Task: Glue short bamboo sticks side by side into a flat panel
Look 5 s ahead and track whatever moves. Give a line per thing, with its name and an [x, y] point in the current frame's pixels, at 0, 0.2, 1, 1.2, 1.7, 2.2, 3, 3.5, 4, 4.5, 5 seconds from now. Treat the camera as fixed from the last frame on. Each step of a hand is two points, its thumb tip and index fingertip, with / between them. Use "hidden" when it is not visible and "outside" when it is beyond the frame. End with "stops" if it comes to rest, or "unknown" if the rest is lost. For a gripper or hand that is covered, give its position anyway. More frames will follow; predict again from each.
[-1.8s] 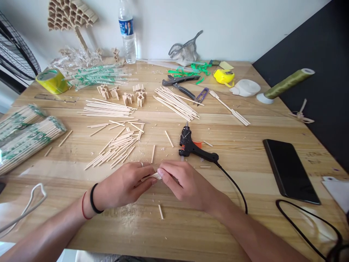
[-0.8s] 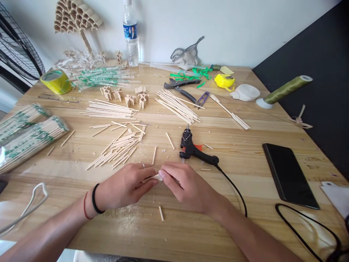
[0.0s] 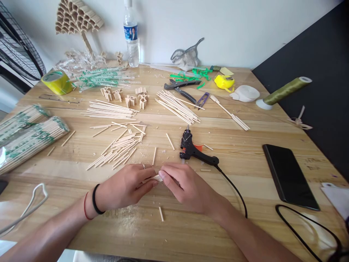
flat panel of short bamboo sticks: [157, 178] [157, 178] [158, 178] [158, 178] [157, 177] [157, 178] [157, 169] [145, 151] [141, 148] [145, 156] [147, 153]
black hot glue gun: [192, 150] [192, 150] [192, 150] [192, 150] [192, 150] [192, 150] [192, 150] [187, 144] [187, 145] [185, 146] [189, 158]
left hand: [158, 180]/[152, 188] [158, 180]/[152, 187] [157, 181]/[152, 187] [157, 181]/[153, 186] [157, 181]/[153, 186] [156, 180]/[152, 187] [151, 170]/[145, 180] [144, 157]/[145, 134] [147, 161]/[142, 132] [151, 169]/[148, 145] [152, 168]/[151, 143]
right hand: [160, 172]/[172, 187] [160, 172]/[172, 186] [161, 172]/[172, 186] [161, 172]/[172, 185] [161, 173]/[172, 186] [161, 172]/[172, 186] [167, 164]/[175, 180] [193, 144]/[190, 134] [194, 153]/[189, 146] [186, 153]/[183, 143] [173, 157]/[179, 164]

